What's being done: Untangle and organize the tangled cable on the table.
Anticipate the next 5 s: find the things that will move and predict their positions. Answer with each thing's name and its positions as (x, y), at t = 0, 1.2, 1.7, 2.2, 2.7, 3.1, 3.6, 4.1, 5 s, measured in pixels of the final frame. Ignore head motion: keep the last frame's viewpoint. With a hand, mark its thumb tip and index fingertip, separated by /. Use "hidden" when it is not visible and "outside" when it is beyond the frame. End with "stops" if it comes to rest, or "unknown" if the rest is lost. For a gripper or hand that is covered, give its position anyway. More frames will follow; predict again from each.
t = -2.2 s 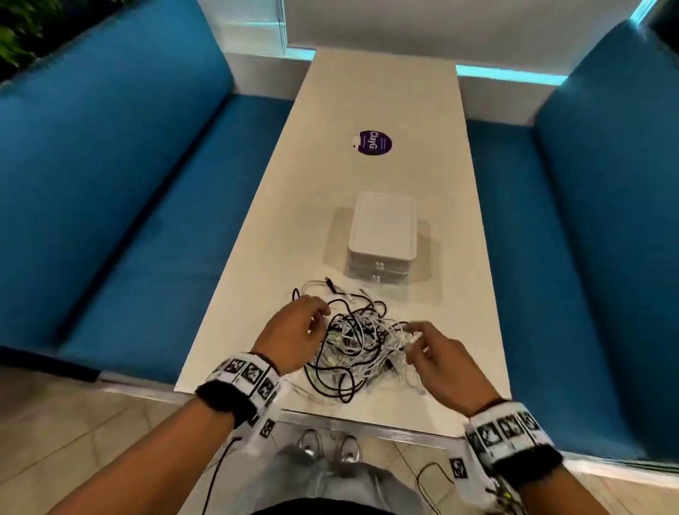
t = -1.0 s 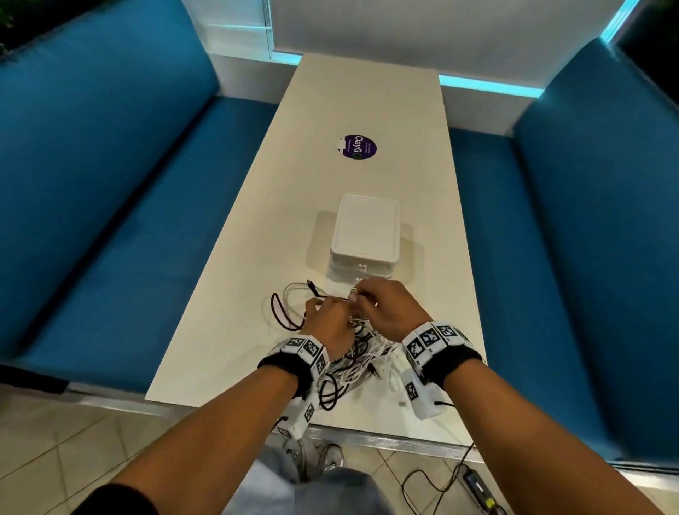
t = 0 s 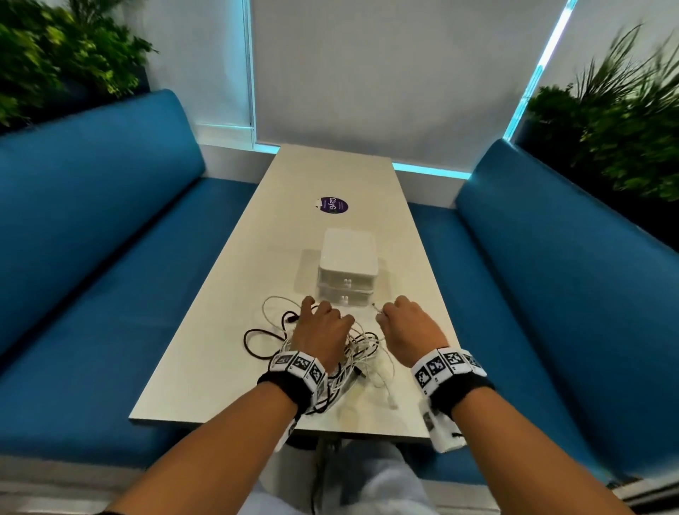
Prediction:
thin white cable: (377, 310) (357, 316) (388, 317) (376, 306) (399, 315) (376, 321) (371, 321) (377, 316) (390, 315)
left hand: (336, 338)/(342, 331) (347, 320)/(348, 320) (344, 332)/(342, 331) (348, 332)/(348, 333) (338, 333)/(335, 336) (341, 335)/(342, 339) (344, 335)/(342, 337) (330, 335)/(341, 325) (336, 330)/(346, 320)
right hand: (379, 313)/(385, 320) (359, 320)/(362, 324) (402, 315)/(403, 320) (369, 316)/(367, 285) (399, 317)/(402, 318) (377, 326)/(371, 318) (369, 326)/(374, 331) (378, 319)/(382, 325) (385, 316)/(388, 323)

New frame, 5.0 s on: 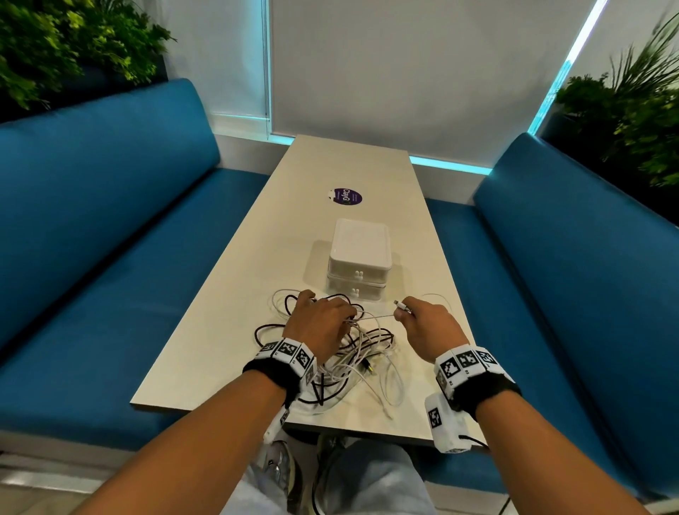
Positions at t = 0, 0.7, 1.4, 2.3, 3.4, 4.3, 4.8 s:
thin white cable: (403, 309) (401, 304) (403, 309) (383, 308) (436, 315) (419, 311) (390, 295)
left hand: (345, 322)/(356, 312) (351, 320)/(362, 310) (370, 323)/(367, 323) (352, 314)/(359, 308) (356, 316)/(357, 324) (349, 322)/(349, 326) (356, 324)/(356, 325)
right hand: (397, 309)/(401, 317) (397, 307)/(401, 316) (390, 316)/(402, 323) (375, 312)/(384, 319) (438, 312)/(443, 319) (422, 311)/(422, 315) (374, 306)/(369, 297)

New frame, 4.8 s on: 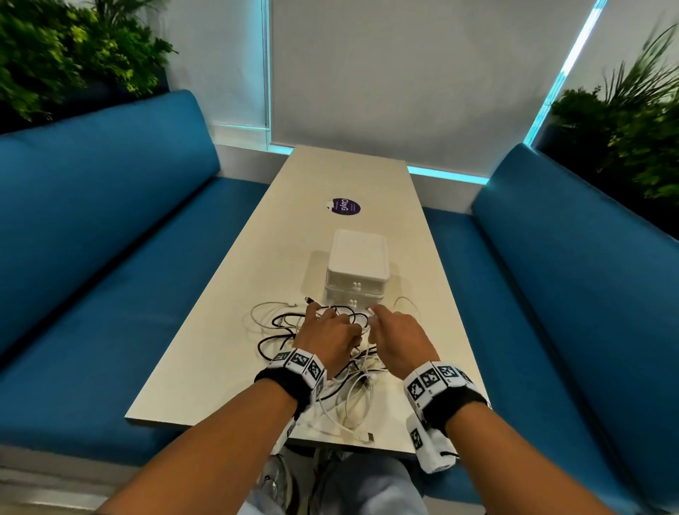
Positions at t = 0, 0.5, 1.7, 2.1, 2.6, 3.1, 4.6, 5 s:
thin white cable: (387, 308) (409, 325) (377, 323) (370, 329) (386, 324) (392, 329) (465, 360) (410, 345)
left hand: (354, 336)/(354, 337) (350, 333)/(350, 335) (348, 336)/(348, 338) (352, 335)/(353, 334) (356, 338)/(357, 338) (361, 352)/(351, 330) (364, 353)/(362, 348) (362, 367)/(354, 364)
right hand: (371, 319)/(367, 310) (405, 327)/(404, 334) (367, 329)/(371, 303) (364, 334)/(363, 327) (387, 329)/(393, 336) (394, 334)/(398, 340) (437, 378)/(447, 357) (407, 352)/(411, 355)

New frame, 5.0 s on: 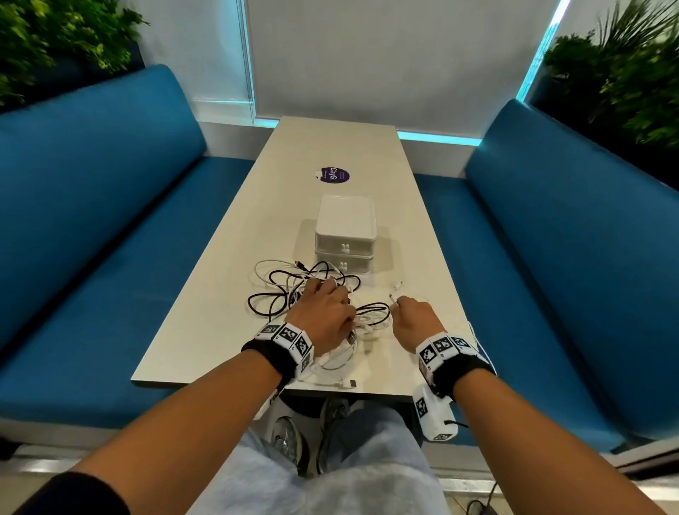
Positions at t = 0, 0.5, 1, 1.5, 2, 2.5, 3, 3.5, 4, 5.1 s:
thin white cable: (399, 299) (377, 277) (371, 287) (404, 287) (372, 280) (388, 292) (383, 283) (393, 291) (402, 282) (402, 298)
left hand: (352, 321)/(345, 320) (353, 281)/(345, 283) (365, 314)/(363, 301) (338, 310)/(341, 323) (337, 321)/(340, 327) (350, 321)/(340, 320) (348, 314)/(345, 317) (348, 308)/(348, 308) (351, 310)/(345, 311) (351, 313)/(346, 310)
right hand: (395, 306)/(400, 309) (378, 276)/(370, 294) (363, 289)/(359, 299) (412, 301)/(406, 301) (348, 290)/(352, 301) (374, 307)/(382, 309) (373, 295)/(378, 299) (365, 307)/(370, 309) (394, 291)/(395, 289) (362, 312)/(363, 315)

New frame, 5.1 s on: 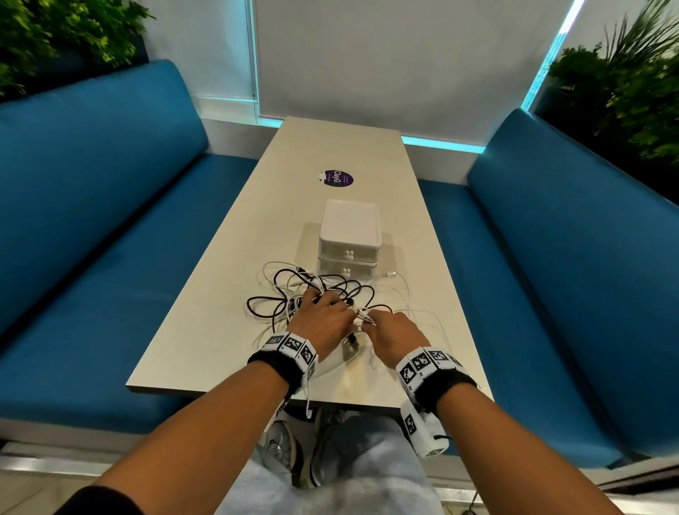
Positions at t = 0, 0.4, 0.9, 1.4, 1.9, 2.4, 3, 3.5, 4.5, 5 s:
thin white cable: (406, 308) (417, 310) (407, 310) (421, 314) (407, 308) (407, 306) (418, 307) (412, 308) (413, 302) (415, 303)
left hand: (354, 322)/(349, 318) (351, 322)/(348, 323) (354, 331)/(351, 323) (342, 325)/(342, 328) (338, 325)/(344, 323) (348, 326)/(344, 326) (343, 323)/(340, 325) (344, 322)/(343, 323) (338, 321)/(339, 320) (353, 329)/(361, 320)
right hand: (366, 321)/(366, 323) (411, 322)/(413, 323) (360, 319)/(357, 321) (422, 322)/(423, 325) (349, 319)/(351, 320) (359, 329)/(362, 325) (409, 326)/(413, 322) (360, 319)/(360, 323) (408, 319)/(402, 322) (405, 316)/(405, 317)

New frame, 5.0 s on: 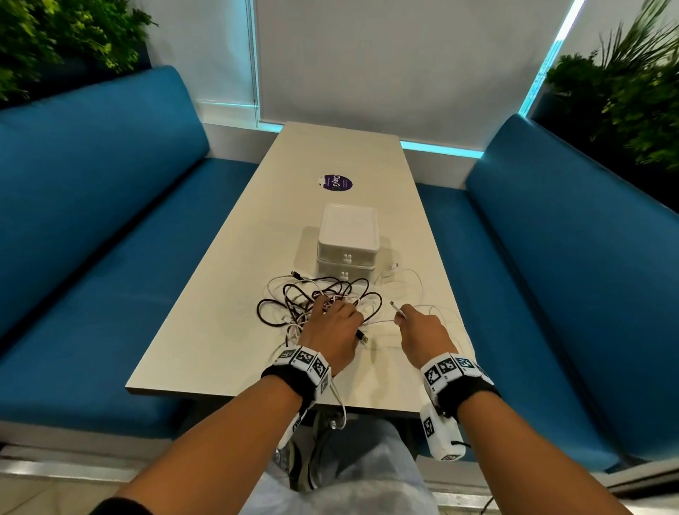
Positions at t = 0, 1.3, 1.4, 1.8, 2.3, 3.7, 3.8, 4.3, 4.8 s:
thin white cable: (412, 306) (407, 302) (407, 302) (406, 302) (401, 296) (406, 302) stops
left hand: (351, 332)/(358, 323) (334, 327)/(344, 318) (336, 327)/(345, 314) (329, 323)/(335, 313) (350, 319)/(344, 316) (345, 303)/(342, 309) (343, 317)/(345, 312) (335, 329)/(350, 310) (343, 320)/(349, 309)
right hand: (402, 319)/(402, 320) (381, 315)/(385, 323) (383, 316)/(388, 324) (385, 313)/(391, 318) (371, 303)/(380, 308) (356, 306)/(360, 313) (358, 306)/(362, 313) (387, 310)/(387, 316) (370, 314)/(370, 320)

